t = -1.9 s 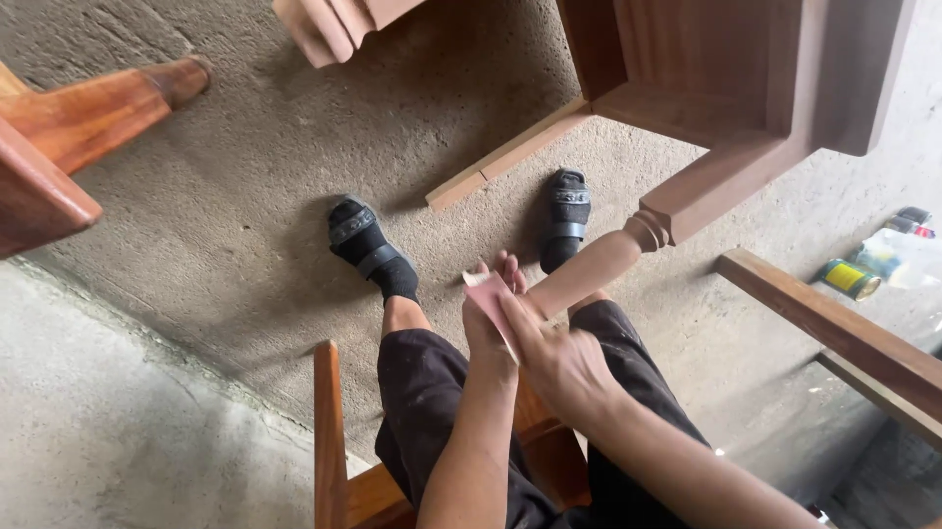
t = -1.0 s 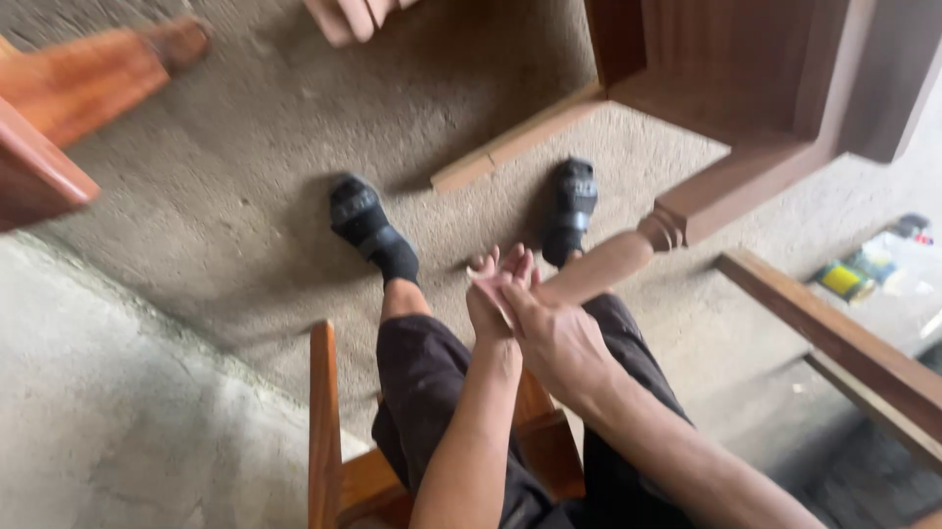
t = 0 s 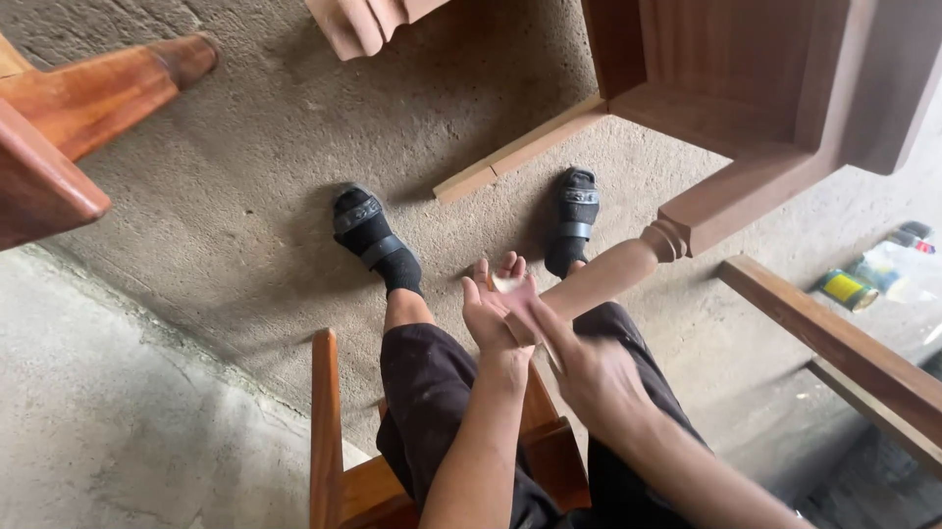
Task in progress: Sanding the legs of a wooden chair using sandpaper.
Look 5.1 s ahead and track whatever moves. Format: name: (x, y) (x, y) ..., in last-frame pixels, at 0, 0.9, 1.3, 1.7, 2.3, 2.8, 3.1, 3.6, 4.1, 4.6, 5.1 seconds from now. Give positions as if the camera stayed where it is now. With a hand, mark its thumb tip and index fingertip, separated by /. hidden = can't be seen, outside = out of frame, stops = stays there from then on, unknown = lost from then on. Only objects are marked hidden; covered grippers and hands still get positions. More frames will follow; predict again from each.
folded sandpaper sheet: (517, 301) (589, 436) (705, 442) (866, 441) (868, 478) (873, 447) outside (673, 269) (621, 299) (629, 315) (635, 307)
unfinished pale wooden chair: (751, 66) (751, 66) (751, 66) (751, 66) (751, 66) (751, 66) (751, 66) (751, 66) (817, 50) (793, 83) (799, 62)
left hand: (463, 280)/(485, 260) (578, 443)/(579, 416) (721, 442)/(667, 389) (887, 444)/(811, 385) (936, 518)/(820, 449) (908, 500)/(815, 420) outside (496, 330)/(475, 299) (483, 326)/(493, 298) (499, 325)/(485, 312) (483, 301)/(469, 300)
right hand: (565, 361)/(540, 296) (612, 433)/(611, 481) (759, 459)/(746, 428) (931, 457)/(927, 425) (918, 465)/(880, 451) (921, 432)/(909, 408) outside (676, 285)/(643, 302) (619, 304)/(590, 348) (627, 308)/(596, 346) (622, 312)/(607, 337)

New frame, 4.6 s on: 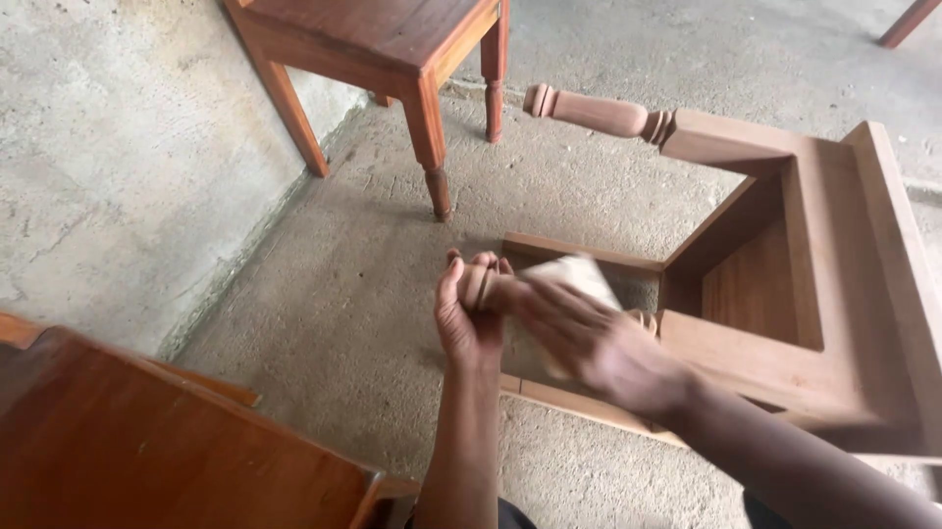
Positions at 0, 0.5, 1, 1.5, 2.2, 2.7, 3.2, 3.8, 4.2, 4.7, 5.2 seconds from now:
folded sandpaper sheet: (567, 294) (576, 300) (561, 287) (586, 299) (641, 378) (583, 323) (544, 299) (551, 301) (583, 311) (546, 297) (613, 319)
unfinished pale wooden chair: (780, 279) (788, 282) (783, 279) (786, 281) (788, 284) (792, 285) (798, 288) (796, 287) (785, 283) (782, 285) (791, 289)
left hand: (456, 260)/(456, 251) (461, 255)/(455, 242) (455, 248)/(458, 252) (453, 249)/(459, 254) (446, 249)/(467, 266) (452, 248)/(458, 245) (455, 241)/(466, 238) (474, 248)/(471, 240) (466, 252)/(465, 237) stops
right hand: (568, 323)/(516, 302) (560, 350)/(532, 315) (551, 333)/(515, 300) (568, 359)/(536, 325) (646, 425)/(615, 396) (547, 326)/(506, 321) (563, 325)/(515, 316) (534, 324)/(507, 316) (546, 337)/(518, 321) (518, 320)/(499, 314) (553, 333)/(521, 327)

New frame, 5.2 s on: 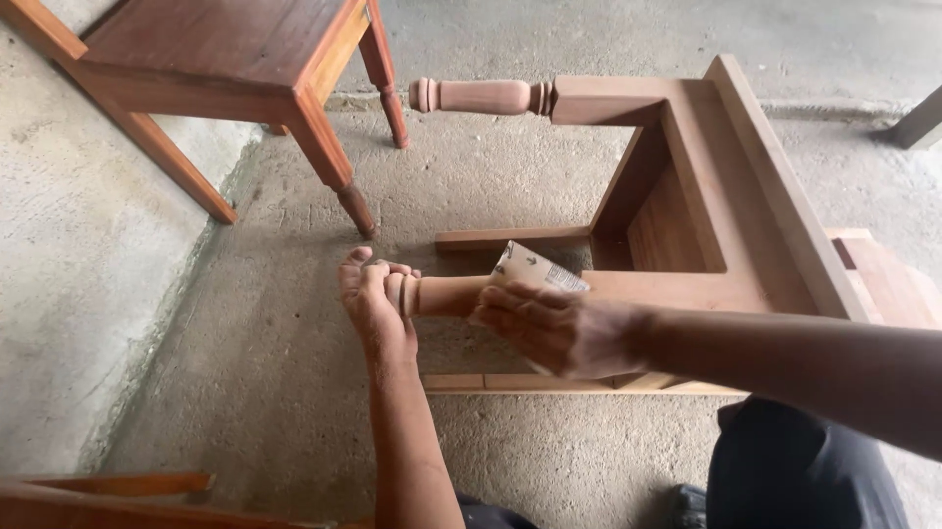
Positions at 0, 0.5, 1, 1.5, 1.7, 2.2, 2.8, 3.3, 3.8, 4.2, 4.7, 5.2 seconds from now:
folded sandpaper sheet: (531, 287) (463, 281) (520, 283) (463, 281) (604, 289) (556, 289) (461, 297) (548, 305) (546, 279) (561, 303) (522, 260) (549, 267)
left hand: (379, 265)/(369, 247) (381, 270)/(366, 253) (379, 270)/(364, 255) (379, 270)/(365, 252) (381, 271)/(364, 253) (404, 234)/(384, 236) (390, 249)/(385, 239) (380, 241)/(373, 231) (385, 230)/(387, 232) (388, 234)/(388, 238) (385, 232)/(387, 236) (393, 234)/(396, 244)
right hand: (479, 316)/(445, 318) (455, 322)/(430, 317) (508, 338)/(475, 322) (435, 329)/(409, 300) (606, 320)/(559, 306) (576, 319)/(525, 294) (503, 319)/(456, 288) (561, 331)/(523, 326) (570, 311)/(537, 266) (564, 327)/(544, 296) (530, 295)/(524, 255) (551, 271)/(553, 294)

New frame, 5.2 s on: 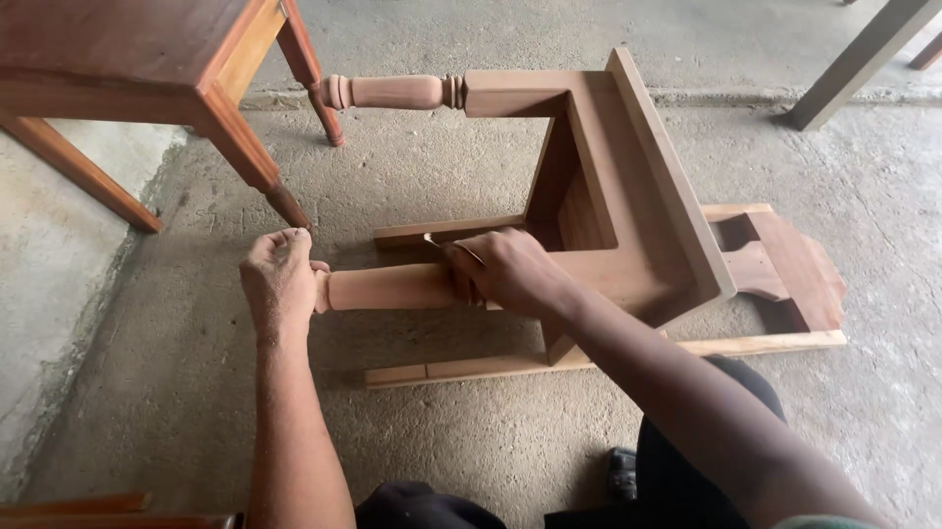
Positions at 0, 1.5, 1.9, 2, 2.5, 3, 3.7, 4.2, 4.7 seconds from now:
folded sandpaper sheet: (455, 253) (476, 290) (468, 308) (537, 299) (467, 317) (496, 313) (433, 288) (480, 286) (438, 260)
right hand: (455, 256)/(463, 278) (487, 320)/(454, 314) (509, 321)/(475, 322) (522, 324)/(487, 327) (484, 324)/(447, 330) (509, 294)/(472, 301) (470, 308)/(433, 288) (484, 307)/(456, 289) (454, 282)/(440, 253)

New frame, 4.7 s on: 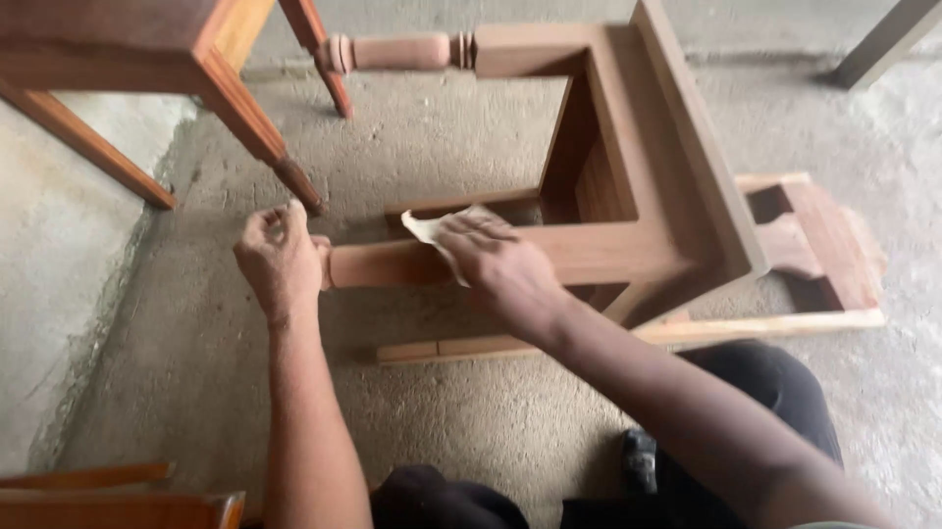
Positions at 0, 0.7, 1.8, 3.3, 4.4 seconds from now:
folded sandpaper sheet: (446, 237) (543, 237) (491, 246) (323, 251) (685, 209)
unfinished pale wooden chair: (612, 169) (610, 165) (611, 167) (608, 164) (593, 178)
left hand: (297, 203)/(297, 213) (290, 198)/(293, 206) (291, 203)/(292, 211) (278, 244)/(294, 236) (257, 231)/(280, 208)
right hand: (462, 260)/(448, 229) (575, 296)/(543, 248) (502, 277)/(479, 252) (360, 270)/(321, 237) (673, 259)/(669, 225)

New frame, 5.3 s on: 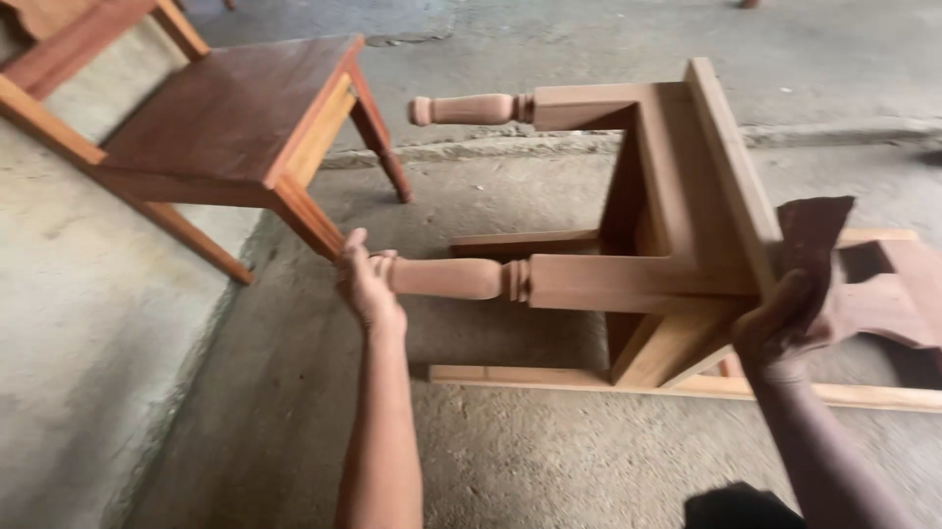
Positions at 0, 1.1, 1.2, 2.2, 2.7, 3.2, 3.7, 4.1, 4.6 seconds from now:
folded sandpaper sheet: (811, 250) (510, 284) (472, 280) (394, 314) (401, 321) (405, 333) (411, 331) (418, 334) (392, 302)
unfinished pale wooden chair: (659, 228) (656, 208) stops
left hand: (356, 243)/(361, 233) (463, 276)/(491, 304) (392, 258)/(438, 279) (396, 337)/(405, 326) (382, 327)/(399, 326) (392, 320)/(403, 315) (389, 323)/(410, 323) (396, 328)/(403, 328) (381, 288)/(390, 288)
right hand: (797, 274)/(791, 248) (538, 289)/(537, 280) (500, 285)/(503, 270) (410, 342)/(414, 343) (406, 350)/(413, 340) (407, 349)/(428, 348) (416, 350)/(415, 341) (425, 354)/(430, 334) (397, 321)/(394, 271)

